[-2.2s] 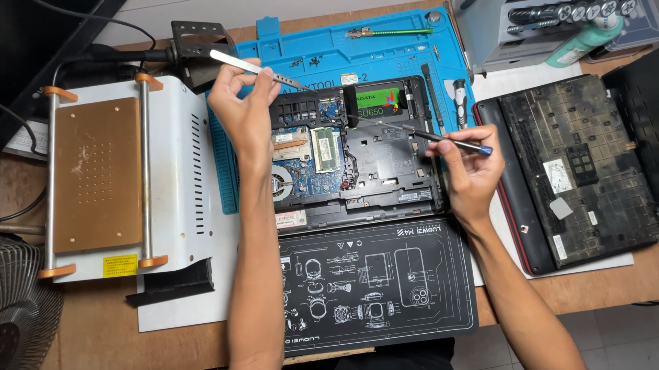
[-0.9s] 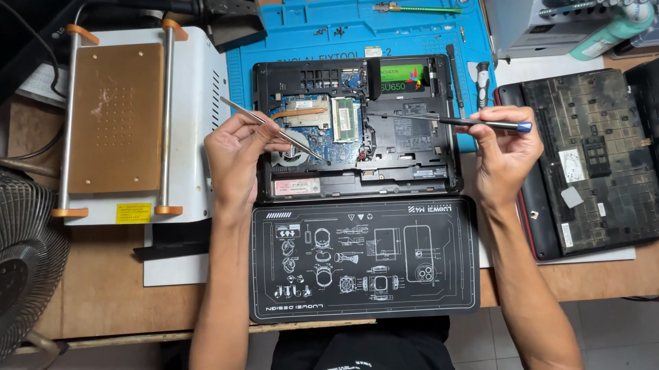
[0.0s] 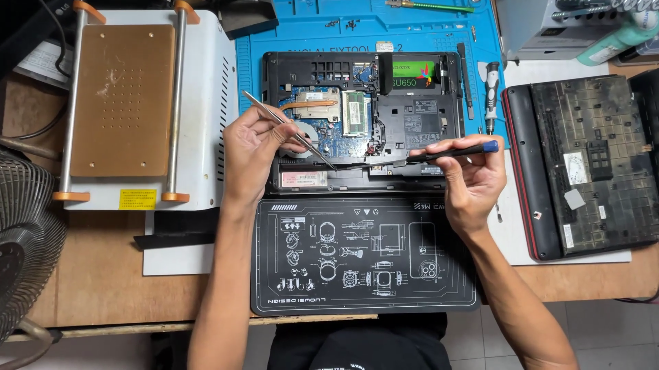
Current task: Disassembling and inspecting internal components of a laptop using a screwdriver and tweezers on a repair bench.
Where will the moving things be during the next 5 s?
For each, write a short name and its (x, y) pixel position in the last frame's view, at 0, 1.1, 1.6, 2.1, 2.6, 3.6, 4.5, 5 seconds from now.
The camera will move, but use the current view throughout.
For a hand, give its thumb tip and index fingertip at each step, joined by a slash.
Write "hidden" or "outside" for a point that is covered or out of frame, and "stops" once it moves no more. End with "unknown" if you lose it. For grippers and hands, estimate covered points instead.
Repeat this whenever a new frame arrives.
silver metal tweezers: (289, 129) (296, 128) (272, 112) (269, 111) (273, 112) (290, 62) (308, 9) (306, 12)
black screwdriver with blue cap: (420, 157) (421, 161) (395, 175) (351, 187) (343, 183) (447, 102) stops
left hand: (294, 120)/(288, 121) (304, 124)/(297, 124) (276, 110)/(269, 102) (273, 109)/(267, 101) (275, 110)/(270, 102) (296, 64)/(294, 57) (313, 3)/(308, 8) (309, 6)/(305, 11)
right hand: (442, 153)/(461, 145) (437, 156)/(463, 151) (409, 175)/(452, 178) (348, 195)/(373, 184) (342, 186)/(364, 175) (478, 107)/(484, 111) (474, 112)/(480, 114) (473, 112)/(482, 114)

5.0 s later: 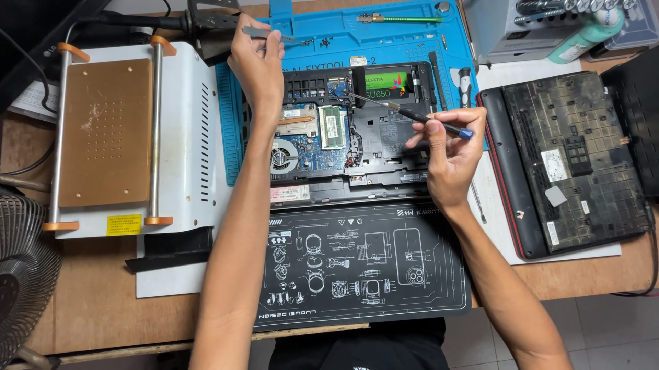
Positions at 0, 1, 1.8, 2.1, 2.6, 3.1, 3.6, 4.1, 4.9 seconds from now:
silver metal tweezers: (273, 35) (269, 33) (277, 145) (283, 147) stops
black screwdriver with blue cap: (411, 114) (414, 113) (433, 119) (425, 124) (427, 125) (424, 127) (424, 127) (425, 128) (468, 147)
left hand: (276, 30)/(272, 35) (272, 29)/(269, 33) (281, 140)/(285, 144) (281, 141)/(286, 148) (284, 142)/(288, 151) (286, 144)/(291, 153) (289, 145)/(295, 152) (292, 145)/(296, 148) (291, 148)/(291, 146)
right hand: (434, 119)/(444, 121) (438, 119)/(445, 119) (466, 113)/(473, 101) (458, 114)/(464, 102) (461, 113)/(467, 101) (456, 116)/(461, 102) (456, 116)/(461, 104) (454, 116)/(464, 109) (483, 135)/(531, 122)

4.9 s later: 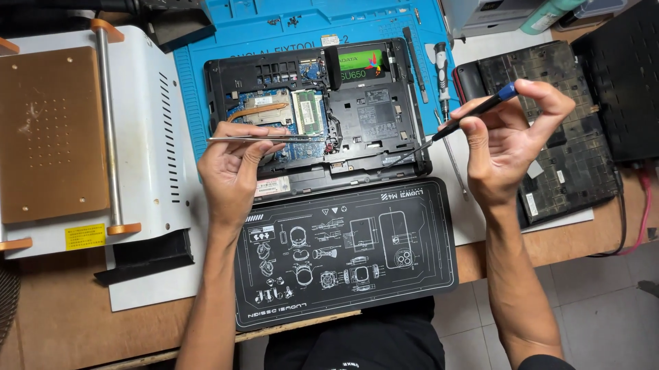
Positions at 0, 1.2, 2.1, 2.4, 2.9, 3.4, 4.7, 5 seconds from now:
silver metal tweezers: (263, 139) (266, 140) (243, 125) (244, 120) (238, 19) (246, 11) (241, 17) (242, 17)
black screwdriver with blue cap: (453, 125) (417, 153) (424, 157) (419, 157) (427, 156) (434, 149) stops
left hand: (266, 140)/(266, 137) (270, 141)/(267, 137) (249, 126)/(238, 119) (250, 118)/(243, 111) (249, 17)/(244, 15) (248, 10)/(247, 9) (244, 10)/(237, 18) (245, 10)/(238, 18)
right hand: (467, 112)/(517, 95) (429, 153)/(458, 134) (411, 169)/(448, 148) (414, 166)/(447, 147) (431, 164)/(461, 148) (433, 153)/(469, 135) stops

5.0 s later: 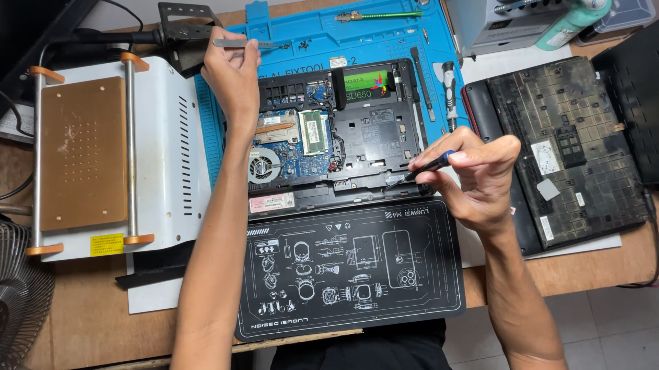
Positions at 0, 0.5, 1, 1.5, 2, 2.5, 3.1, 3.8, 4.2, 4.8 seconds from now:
silver metal tweezers: (250, 44) (252, 44) (252, 49) (323, 100) (325, 100) (329, 102) (333, 96) (323, 93) (304, 73) (250, 52)
black screwdriver with blue cap: (421, 171) (421, 170) (425, 157) (474, 125) (470, 126) (471, 128) (481, 104) (466, 92) (465, 81) (466, 81)
left hand: (253, 38)/(247, 46) (256, 38)/(249, 45) (260, 46)/(255, 48) (329, 101)/(325, 99) (332, 102)/(328, 99) (337, 106)/(335, 102) (339, 101)/(341, 97) (333, 98)/(335, 93) (315, 77)/(312, 70) (260, 49)/(253, 46)
right hand: (424, 175)/(454, 159) (424, 175)/(455, 159) (429, 161)/(471, 137) (503, 127)/(572, 129) (499, 130)/(563, 129) (498, 124)/(562, 132) (500, 103)/(537, 93) (478, 91)/(503, 75) (478, 67)/(504, 52) (450, 68)/(509, 48)

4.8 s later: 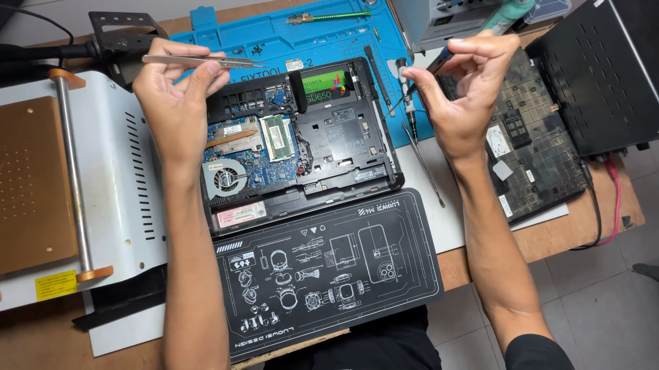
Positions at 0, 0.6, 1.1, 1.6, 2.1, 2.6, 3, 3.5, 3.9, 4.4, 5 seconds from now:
silver metal tweezers: (203, 62) (186, 41) (198, 43) (201, 44) (197, 42) (256, 74) (287, 82) (291, 84) (295, 85) (300, 86) (292, 77)
black screwdriver with blue cap: (422, 77) (421, 88) (421, 88) (423, 89) (422, 84) (434, 80) (461, 89) (444, 95) (444, 95) (443, 99) (451, 109)
left hand: (214, 58)/(206, 55) (192, 32)/(186, 38) (205, 31)/(195, 39) (209, 35)/(200, 41) (206, 37)/(201, 43) (271, 75)/(262, 74) (296, 81)/(284, 81) (300, 83)/(290, 84) (302, 84)/(292, 85) (307, 84)/(299, 85) (303, 79)/(294, 74)
right hand: (406, 66)/(458, 44) (410, 79)/(457, 66) (421, 75)/(456, 63) (421, 78)/(457, 65) (426, 78)/(456, 63) (437, 75)/(475, 48) (498, 82)/(570, 77) (473, 88)/(535, 86) (471, 90)/(526, 86) (466, 86)/(526, 98) (461, 105)/(498, 87)

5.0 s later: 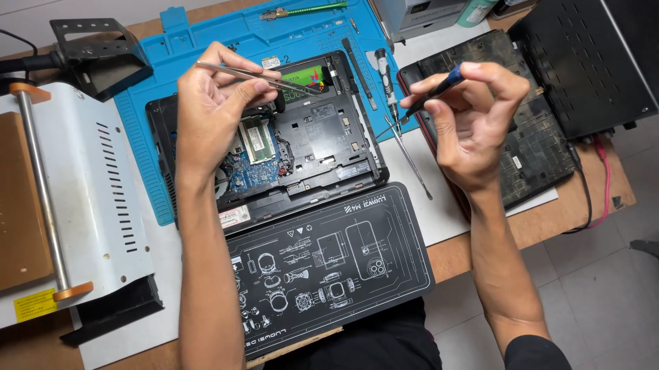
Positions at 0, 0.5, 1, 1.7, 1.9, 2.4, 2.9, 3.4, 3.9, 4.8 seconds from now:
silver metal tweezers: (257, 78) (250, 78) (249, 78) (235, 73) (216, 65) (142, 67) (158, 68) (163, 61) (170, 62) (170, 67)
black screwdriver with blue cap: (420, 103) (410, 115) (405, 116) (406, 117) (406, 103) (389, 102) (360, 114) (368, 114) stops
left hand: (270, 79)/(259, 75) (263, 77)/(254, 75) (261, 76)/(251, 76) (248, 70)/(236, 71) (228, 61)/(216, 62) (139, 67)/(137, 62) (152, 65)/(150, 69) (154, 53)/(152, 63) (163, 52)/(162, 63) (171, 62)/(167, 62)
right hand: (432, 98)/(465, 78) (417, 114)/(442, 96) (414, 113)/(438, 92) (404, 112)/(448, 90) (406, 98)/(441, 67) (420, 97)/(443, 96) (389, 104)/(402, 101) (402, 104)/(414, 101) (393, 109)/(408, 104) (398, 105)/(407, 99)

